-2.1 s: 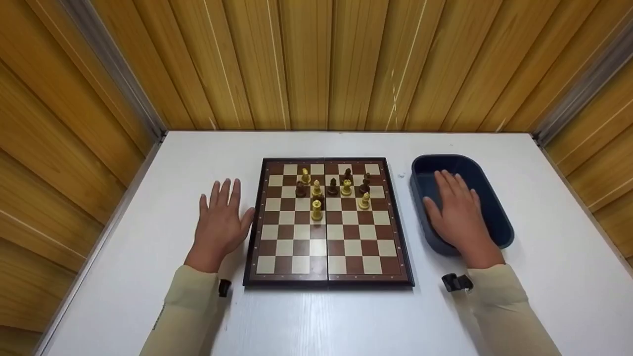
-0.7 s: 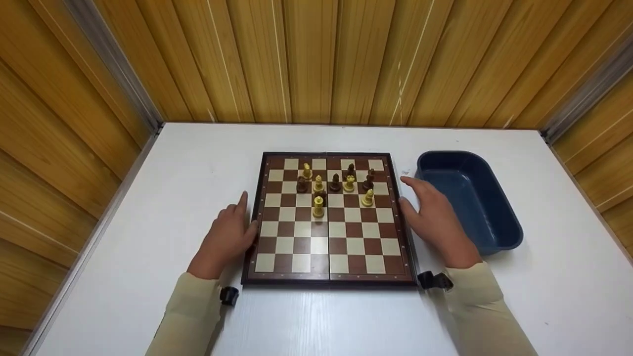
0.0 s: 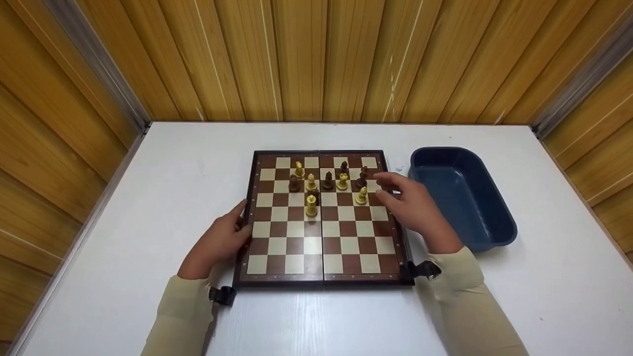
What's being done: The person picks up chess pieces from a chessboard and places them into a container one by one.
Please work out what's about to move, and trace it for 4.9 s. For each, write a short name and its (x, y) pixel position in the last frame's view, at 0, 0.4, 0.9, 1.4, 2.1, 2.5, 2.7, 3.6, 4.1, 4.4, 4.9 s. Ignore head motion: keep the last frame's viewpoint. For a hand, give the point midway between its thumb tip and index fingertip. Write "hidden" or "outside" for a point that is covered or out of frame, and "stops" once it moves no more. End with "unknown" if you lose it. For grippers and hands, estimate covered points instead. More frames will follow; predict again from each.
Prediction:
small cream chess bishop: (362, 197) (362, 197) (362, 197) (361, 198) (361, 199) (361, 198) (363, 196) (389, 188) (403, 181) (413, 177) (428, 175)
right hand: (381, 188) (371, 188) (364, 193) (365, 195) (364, 196) (366, 193) (369, 192) (395, 182) (410, 176) (420, 173) (437, 169)

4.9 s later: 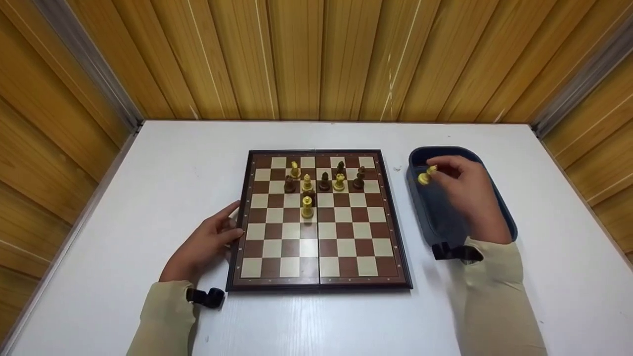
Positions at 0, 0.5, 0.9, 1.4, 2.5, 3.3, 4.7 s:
small cream chess bishop: (426, 176) (435, 180) (433, 186) (433, 194) stops
right hand: (436, 169) (443, 175) (442, 183) (443, 190) (441, 183) (426, 175) (382, 167)

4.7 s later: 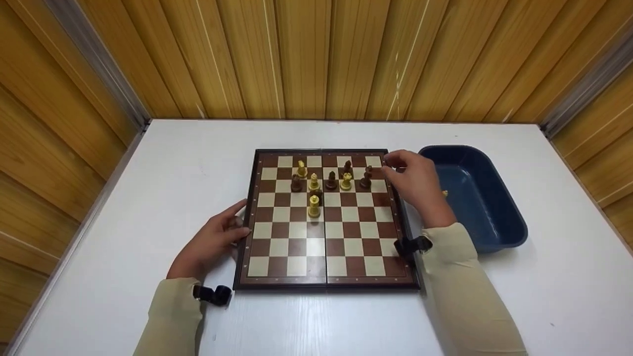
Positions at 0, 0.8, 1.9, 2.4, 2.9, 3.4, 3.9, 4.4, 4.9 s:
tall dark brown chess piece: (366, 178) (365, 179) (370, 176) (377, 178) (384, 179) (403, 176) (423, 171) (438, 172) (452, 178)
right hand: (390, 166) (369, 172) (378, 170) (384, 170) (393, 172) (412, 168) (433, 163) (447, 163) (460, 168)

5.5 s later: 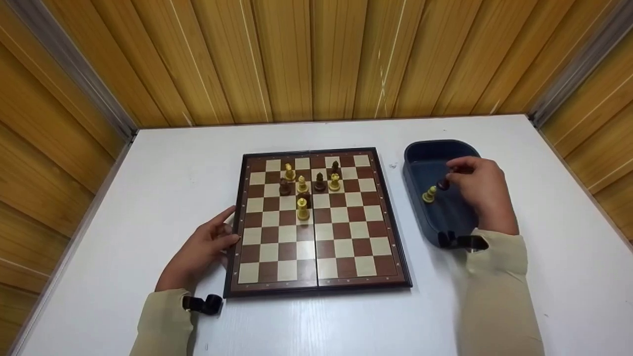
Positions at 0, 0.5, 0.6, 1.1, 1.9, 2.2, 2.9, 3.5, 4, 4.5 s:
tall dark brown chess piece: (445, 182) (446, 186) (445, 186) (441, 195) stops
right hand: (454, 173) (454, 177) (454, 177) (451, 183) (453, 182) (446, 177) (413, 172) (396, 173) (381, 173) (363, 179)

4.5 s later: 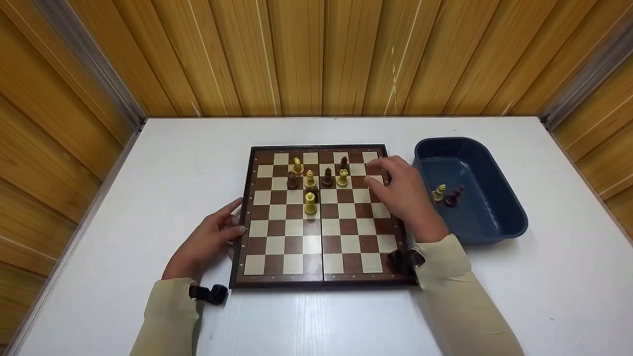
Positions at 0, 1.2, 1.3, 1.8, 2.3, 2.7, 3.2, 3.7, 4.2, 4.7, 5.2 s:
tall cream chess piece: (310, 204) (310, 204) (310, 204) (310, 204) (310, 204) (310, 205) (310, 206) (311, 204) (324, 197) (343, 185) (370, 176)
right hand: (372, 176) (340, 188) (336, 189) (320, 195) (315, 199) (312, 203) (314, 203) (316, 197) (330, 188) (351, 176) (380, 165)

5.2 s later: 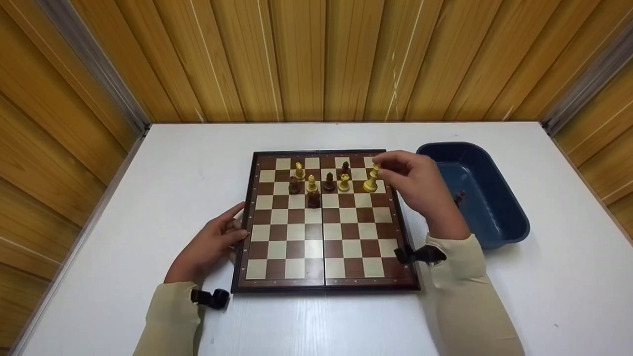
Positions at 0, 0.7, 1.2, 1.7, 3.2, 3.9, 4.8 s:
tall cream chess piece: (372, 181) (408, 169) (426, 166) (439, 166) (446, 207) stops
right hand: (382, 170) (420, 158) (438, 155) (452, 156) (470, 166) (455, 164) (428, 164)

